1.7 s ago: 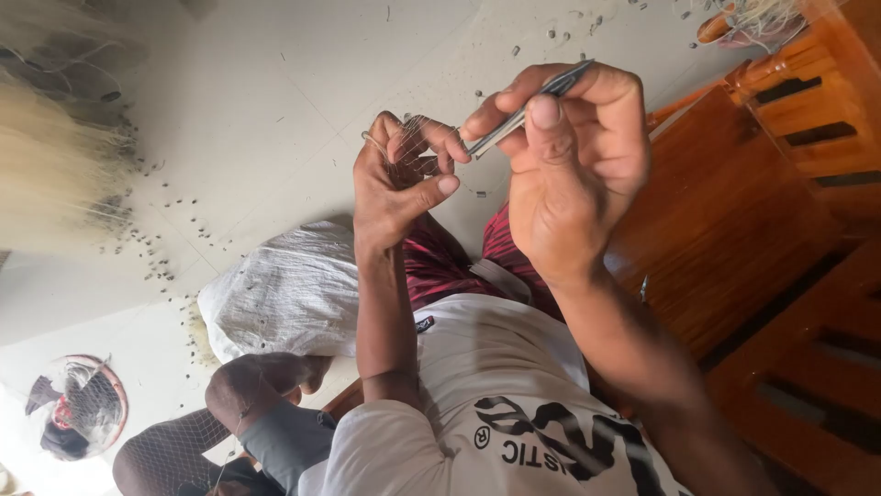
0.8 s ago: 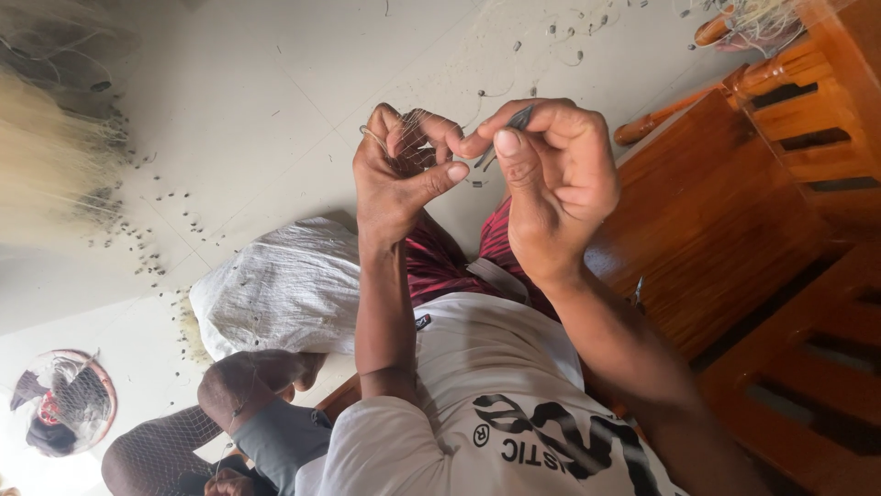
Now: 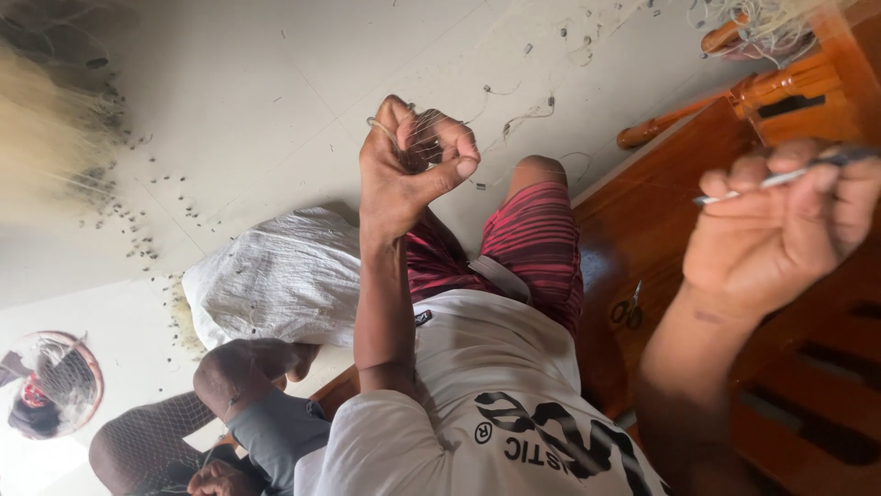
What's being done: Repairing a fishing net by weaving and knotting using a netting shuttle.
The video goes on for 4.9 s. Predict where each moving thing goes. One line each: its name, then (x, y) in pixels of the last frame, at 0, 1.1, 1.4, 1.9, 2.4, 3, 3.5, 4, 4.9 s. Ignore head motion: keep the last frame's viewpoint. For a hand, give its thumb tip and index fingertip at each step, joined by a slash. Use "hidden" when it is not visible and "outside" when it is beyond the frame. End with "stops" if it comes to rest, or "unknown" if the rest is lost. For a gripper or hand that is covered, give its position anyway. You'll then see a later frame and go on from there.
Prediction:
dark netting shuttle: (782, 178) (803, 217) (799, 214) (523, 140) (495, 169) (496, 175) (497, 179) (551, 204) (587, 270)
left hand: (467, 165)/(404, 143) (463, 167)/(396, 148) (464, 166)/(396, 147) (460, 167)/(399, 143) (485, 177)/(427, 151) (465, 175)/(401, 151) (466, 175)/(403, 150) (456, 166)/(399, 146) (460, 168)/(404, 152)
right hand: (820, 180)/(832, 164) (855, 224)/(848, 201) (851, 222)/(851, 199) (524, 150)/(493, 137) (503, 176)/(498, 161) (457, 317)/(444, 321) (493, 181)/(492, 173) (543, 234)/(545, 231) (557, 263)/(541, 259)

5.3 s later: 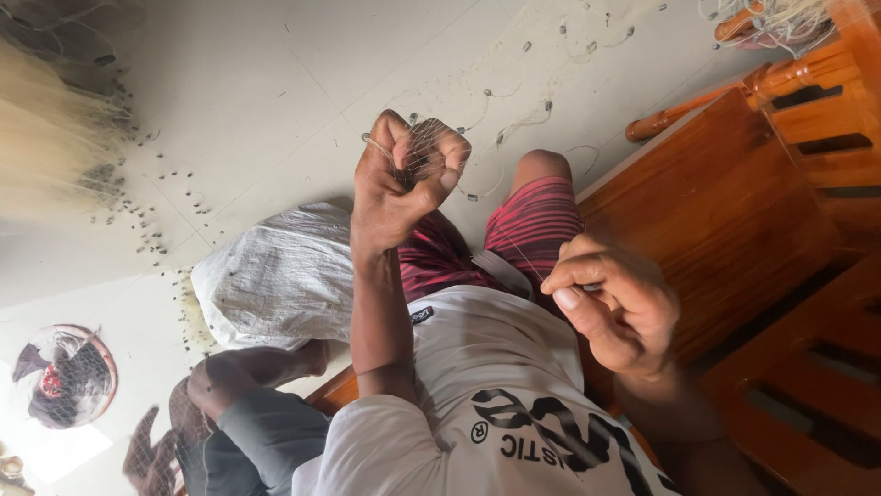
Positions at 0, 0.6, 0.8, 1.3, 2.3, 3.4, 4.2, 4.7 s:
dark netting shuttle: (589, 287) hidden hidden hidden (506, 183) (424, 284) hidden hidden
nylon fishing net with small sinkers: (423, 147) (426, 138) (426, 139) (437, 158) (430, 152) (427, 153) (417, 143) (423, 151)
left hand: (460, 174)/(404, 162) (446, 175)/(407, 163) (442, 172)/(407, 162) (477, 192)/(422, 171) (465, 176)/(412, 166) (472, 191)/(411, 166) (449, 166)/(399, 159) (459, 197)/(399, 159)
right hand: (563, 289)/(540, 286) (525, 306)/(501, 298) (476, 291)/(462, 290) (444, 257)/(427, 239) (520, 180)/(510, 177) (415, 301)/(400, 304) (485, 344)/(458, 339) (419, 314)/(407, 324)

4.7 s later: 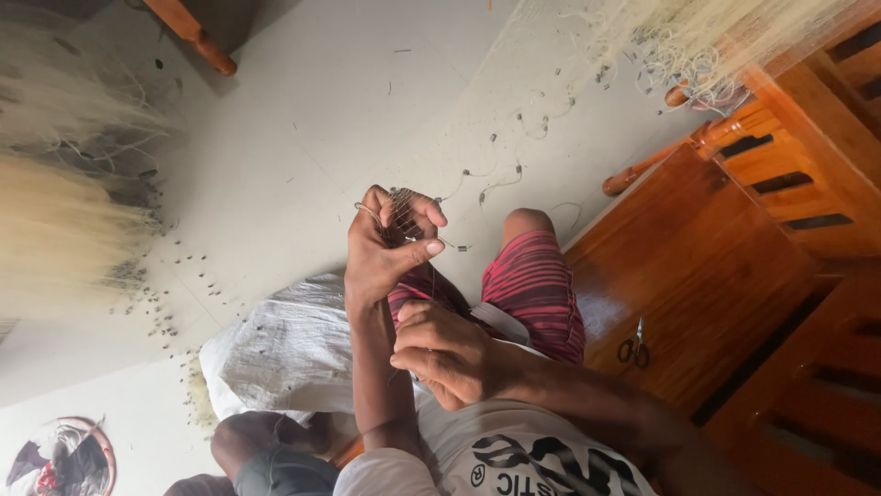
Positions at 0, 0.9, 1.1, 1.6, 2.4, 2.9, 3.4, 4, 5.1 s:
dark netting shuttle: hidden (458, 229) (454, 237) (452, 249) (478, 257) (493, 262) (522, 282) (553, 284) (533, 300)
left hand: (437, 249)/(384, 222) (437, 238)/(389, 224) (438, 239)/(390, 226) (443, 247)/(395, 233) (422, 229)/(389, 235) (446, 247)/(395, 233) (446, 243)/(398, 234) (446, 241)/(400, 237) (419, 245)/(378, 251)
right hand: (409, 354)/(399, 361) (469, 220)/(456, 226) (464, 229)/(454, 236) (464, 242)/(450, 227) (479, 324)/(475, 308) (458, 267)/(458, 262) (495, 292)/(492, 287) (525, 295)/(517, 291) (510, 312)/(500, 296)

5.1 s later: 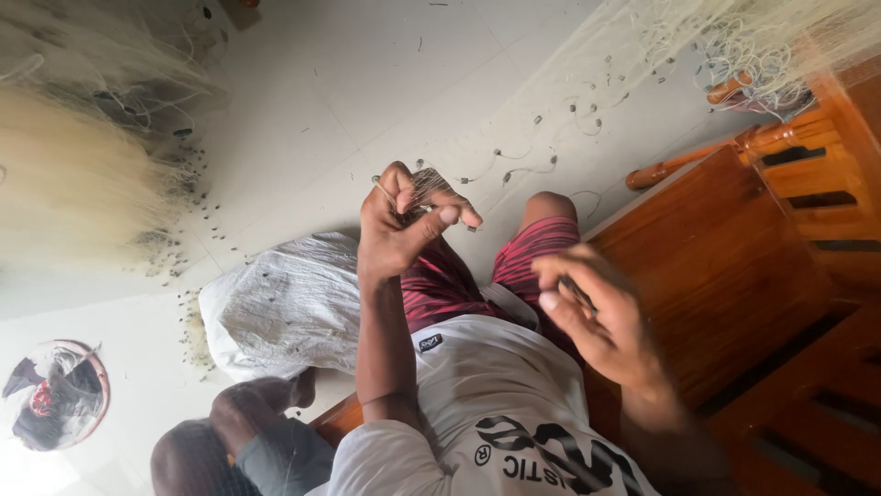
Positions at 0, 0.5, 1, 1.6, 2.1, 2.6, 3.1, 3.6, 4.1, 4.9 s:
dark netting shuttle: (570, 287) (565, 196) (545, 189) (533, 187) (510, 218) (442, 327) (466, 288) (492, 246) (520, 201) (512, 217)
nylon fishing net with small sinkers: (429, 185) (442, 187) (445, 188) (450, 187) (460, 189) (450, 188) (459, 194) (443, 184) (446, 182) (454, 184)
left hand: (457, 214)/(413, 214) (457, 202)/(424, 216) (462, 205)/(419, 208) (462, 203)/(424, 208) (469, 206)/(433, 207) (457, 204)/(423, 199) (488, 245)/(431, 200) (475, 205)/(428, 200) (474, 206)/(431, 199) (482, 209)/(438, 203)
right hand: (543, 295)/(534, 278) (554, 190)/(530, 185) (552, 183)/(525, 181) (552, 174)/(543, 189) (521, 201)/(526, 211) (412, 350)/(405, 364) (372, 364)/(373, 368) (540, 258)/(518, 249) (530, 202)/(521, 198) (497, 219)/(495, 201)

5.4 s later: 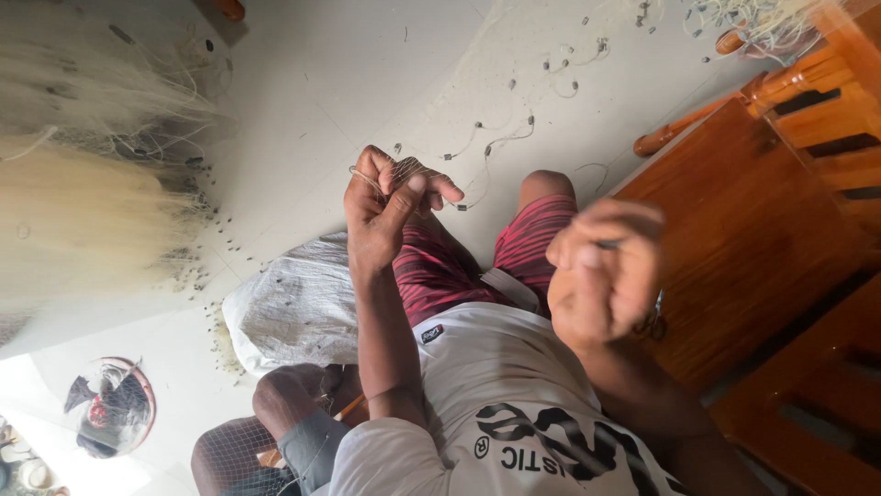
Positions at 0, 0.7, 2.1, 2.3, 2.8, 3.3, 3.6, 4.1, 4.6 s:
dark netting shuttle: (603, 244) (515, 267) (589, 283) (624, 256) (560, 247) (484, 308) (440, 232) (470, 182) (462, 194)
nylon fishing net with small sinkers: (407, 171) (414, 183) (422, 199) (423, 206) (383, 176) (418, 186) (397, 175) (370, 162) (375, 165)
left hand: (419, 176)/(394, 188) (438, 194)/(405, 208) (465, 223)/(407, 224) (471, 241)/(410, 235) (436, 212)/(368, 195) (469, 234)/(405, 212) (447, 200)/(385, 194) (400, 178)/(354, 180) (412, 186)/(363, 184)
right hand: (591, 252)/(583, 225) (498, 261)/(487, 256) (560, 288)/(552, 288) (598, 264)/(584, 268) (535, 258)/(525, 250) (480, 312)/(452, 301) (432, 278)/(407, 244) (479, 177)/(433, 175) (469, 191)/(462, 187)

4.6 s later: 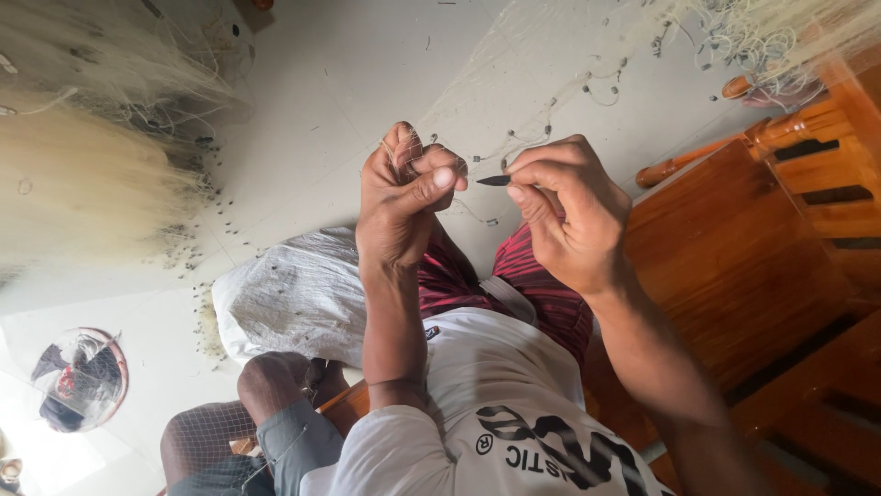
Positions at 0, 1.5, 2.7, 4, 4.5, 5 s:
dark netting shuttle: (507, 180) (512, 213) (495, 180) (508, 206) (565, 198) hidden
nylon fishing net with small sinkers: (416, 149) (419, 151) (423, 153) (436, 156) stops
left hand: (451, 173)/(400, 167) (455, 178)/(404, 167) (454, 181)/(406, 171) (481, 167)/(427, 170) (464, 173)/(420, 167) (465, 175)/(419, 171)
right hand: (514, 178)/(507, 174) (512, 208)/(507, 211) (496, 183)/(489, 173) (500, 237)/(510, 226) (535, 207)/(539, 184) (525, 258)/(517, 252)

